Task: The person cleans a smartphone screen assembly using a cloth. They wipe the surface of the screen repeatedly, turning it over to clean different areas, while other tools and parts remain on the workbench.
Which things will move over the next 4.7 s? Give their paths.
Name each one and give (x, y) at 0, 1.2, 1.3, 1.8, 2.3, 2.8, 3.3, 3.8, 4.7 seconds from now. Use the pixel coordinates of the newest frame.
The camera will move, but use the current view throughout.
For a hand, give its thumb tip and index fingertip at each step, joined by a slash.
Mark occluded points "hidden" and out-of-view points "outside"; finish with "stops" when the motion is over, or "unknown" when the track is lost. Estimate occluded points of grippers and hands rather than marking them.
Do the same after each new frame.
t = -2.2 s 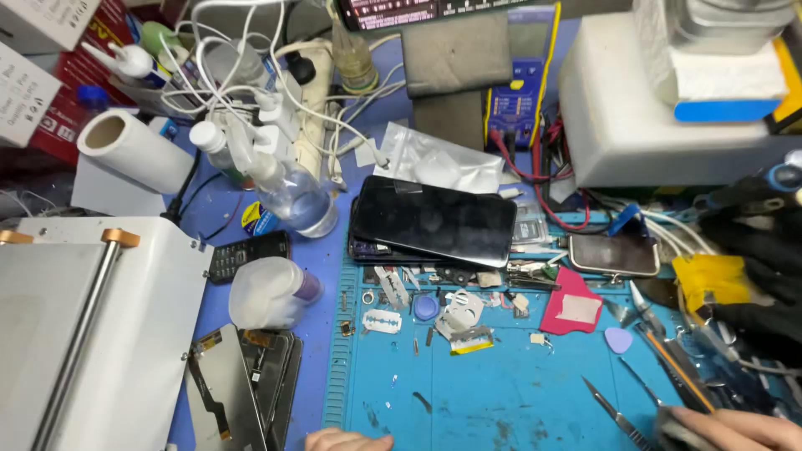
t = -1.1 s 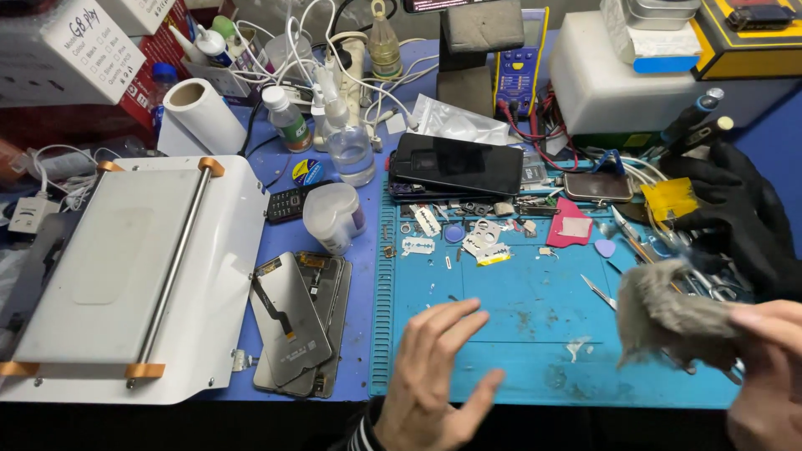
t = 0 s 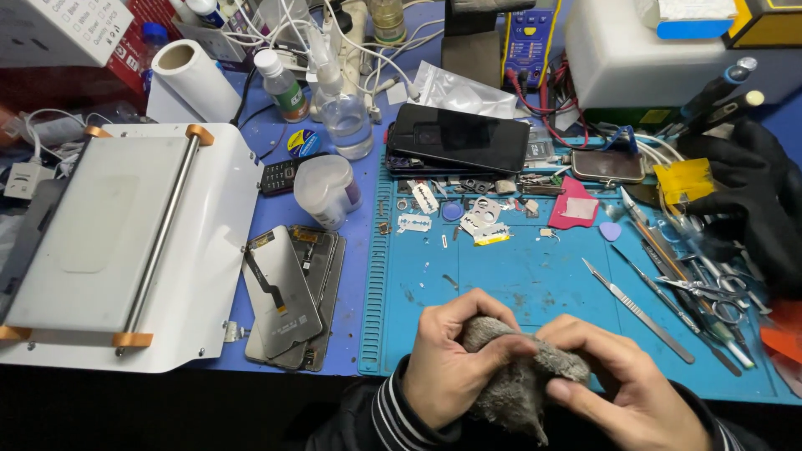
gray frayed cloth: (516, 373) (532, 329) (493, 297) (601, 377) (583, 372) (668, 444) outside outside outside
small dark strip of adhesive debris: (450, 281) (450, 281) (450, 281) (450, 281) (450, 281) (450, 281) (450, 281) (450, 281) (484, 330)
left hand: (536, 340)/(514, 338) (481, 423)/(490, 388) (440, 391)/(444, 376) (425, 375)/(427, 375) (428, 379)/(434, 376) (440, 356)/(438, 334) (452, 298)/(442, 297) (411, 277)/(417, 271) (468, 330)/(468, 333)
right hand: (552, 382)/(538, 371) (544, 335)/(541, 327) (513, 306)/(499, 294) (610, 399)/(600, 398) (601, 387)/(554, 373) outside outside/(683, 446) outside/(704, 439) outside

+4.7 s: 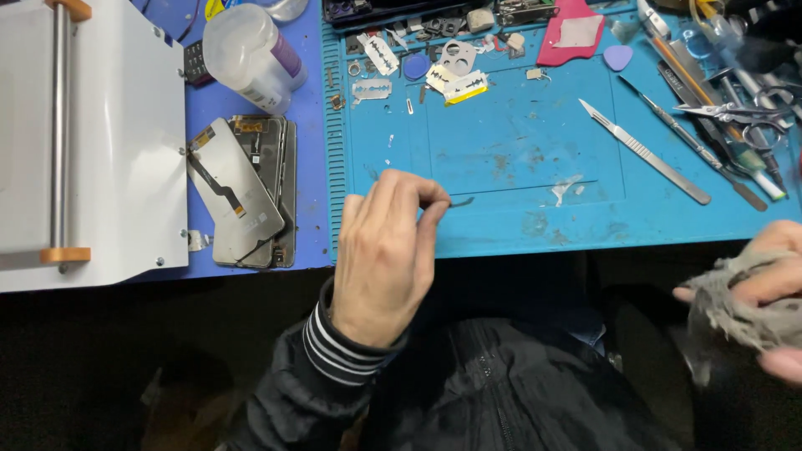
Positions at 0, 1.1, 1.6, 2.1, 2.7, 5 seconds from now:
gray frayed cloth: (739, 303) hidden hidden hidden (529, 148) hidden
left hand: (441, 203)/(441, 208) (429, 202)/(433, 190) (434, 190)/(434, 177) (436, 192)/(441, 184) stops

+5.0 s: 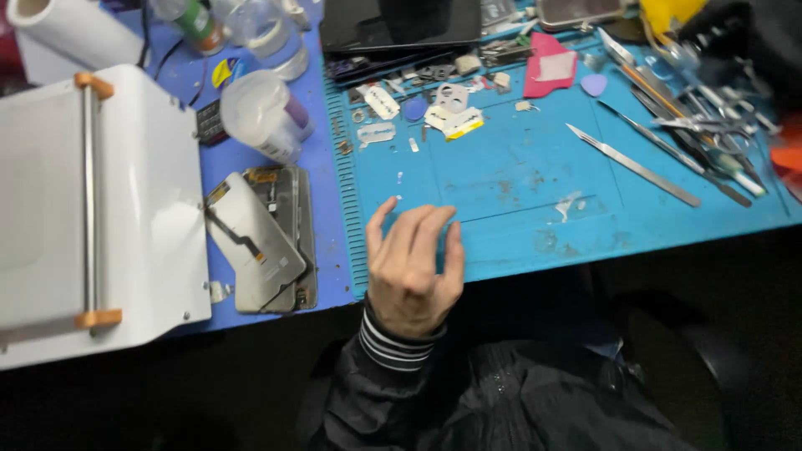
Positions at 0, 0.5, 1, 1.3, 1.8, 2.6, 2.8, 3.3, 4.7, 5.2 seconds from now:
gray frayed cloth: hidden hidden (673, 106) (645, 130) (630, 126) (639, 118) (635, 134) (636, 138) (639, 133) (627, 129)
phone screen assembly with silver back and black flex cable: (254, 243) (254, 243) (254, 243) (254, 243) (221, 215) (293, 197) (404, 212) (473, 210) (504, 212) (495, 205)
left hand: (452, 222)/(452, 214) (442, 234)/(442, 223) (295, 226)/(248, 215) (290, 236)/(226, 239) (257, 257)/(237, 237) (202, 230)/(223, 214) (330, 205)/(306, 166) (444, 197)/(432, 167) (520, 256)/(484, 165) (455, 197)/(417, 149)

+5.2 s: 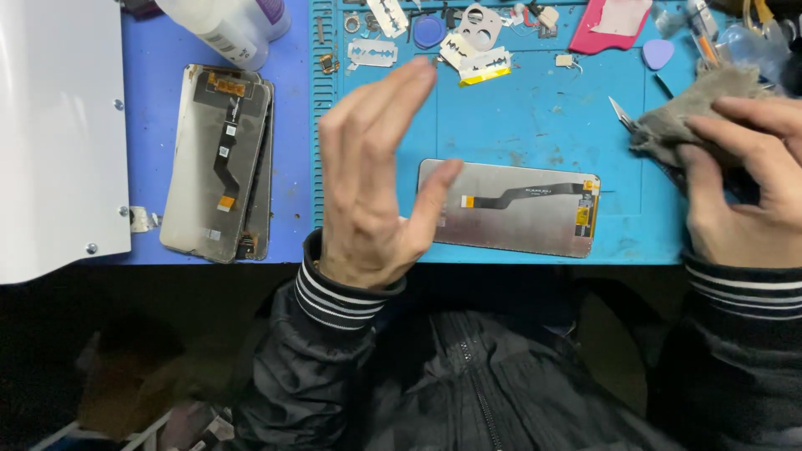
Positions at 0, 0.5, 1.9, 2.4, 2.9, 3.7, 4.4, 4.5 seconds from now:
gray frayed cloth: (695, 115) (712, 312) (529, 280) (540, 282) (558, 280) (542, 333) (535, 256) (534, 248)
left hand: (463, 168)/(427, 90) (476, 221)/(471, 172) (491, 354)/(499, 222) (514, 300)/(504, 274) (499, 319)/(536, 266) (566, 363)/(556, 333) (426, 261)/(410, 246) (433, 227)/(419, 211)
right hand: (694, 139)/(707, 115) (677, 373)/(700, 339) (545, 304)/(522, 242) (587, 319)/(569, 228) (618, 244)/(616, 231) (495, 335)/(471, 281) (675, 202)/(641, 206) (675, 186)/(645, 188)

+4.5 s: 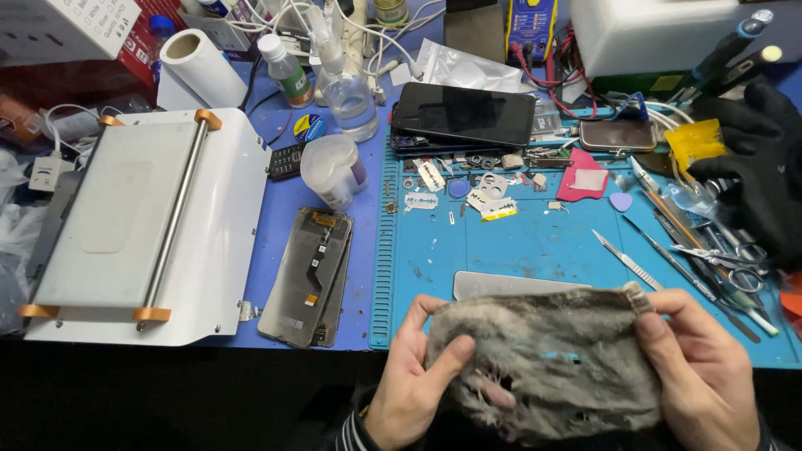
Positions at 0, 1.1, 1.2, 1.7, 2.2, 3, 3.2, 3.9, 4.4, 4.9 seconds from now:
gray frayed cloth: (545, 361) (514, 308) (494, 288) (506, 351) (496, 339) (483, 339) (483, 363) (402, 398) (397, 389) (381, 400)
clear plastic pump bottle: (348, 99) (348, 99) (348, 99) (348, 99) (348, 99) (348, 99) (348, 99) (358, 55) (545, 437) outside
left hand: (465, 337)/(454, 329) (469, 322)/(483, 286) (466, 322)/(479, 283) (469, 336)/(469, 308) (488, 383)/(456, 293) (432, 356)/(450, 321) (441, 370)/(445, 367) (366, 379)/(364, 396) (365, 345)/(388, 347) (356, 350)/(326, 398)
right hand: (644, 315)/(626, 317) (570, 294)/(556, 264) (495, 327)/(490, 287) (548, 352)/(540, 326) (546, 374)/(555, 295) (545, 340)/(552, 342) (544, 287)/(530, 250) (338, 9)/outside (558, 409)/(518, 373) (498, 447)/(476, 426)

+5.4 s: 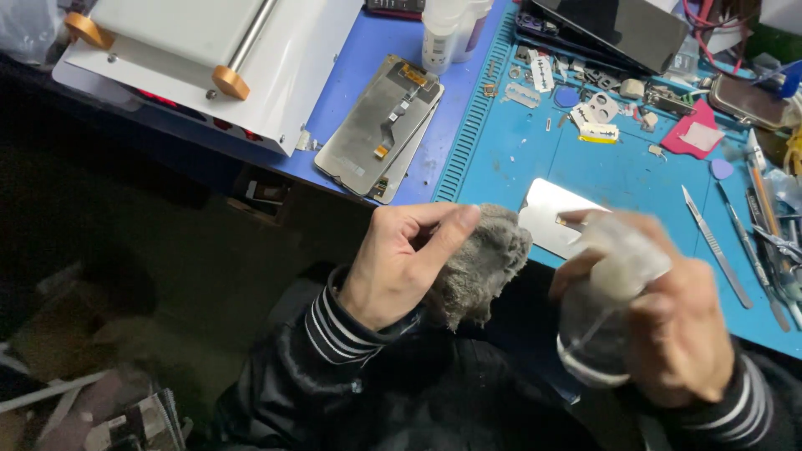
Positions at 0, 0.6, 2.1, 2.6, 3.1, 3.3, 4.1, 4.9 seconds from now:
gray frayed cloth: (476, 263) (449, 278) (642, 324) (652, 377) (650, 360) (714, 328) (702, 332) (671, 302)
phone screen assembly with silver back and black flex cable: (564, 215) (564, 215) (564, 215) (564, 215) (564, 215) (564, 215) (601, 241) (597, 238)
clear plastic pump bottle: (604, 307) outside hidden hidden hidden hidden hidden hidden
left hand: (475, 213)/(473, 232) (433, 238)/(429, 268) (654, 260)/(636, 274) (651, 338)/(659, 341) (635, 384)/(604, 381) (625, 321)/(623, 308) (577, 258)/(589, 194) (576, 252)/(584, 199)
right hand: (655, 296)/(565, 257) outside (676, 323)/(637, 309) (706, 338)/(678, 340) (642, 369)/(646, 347) (699, 334)/(698, 321) (710, 365)/(689, 319) (682, 336)/(648, 298)

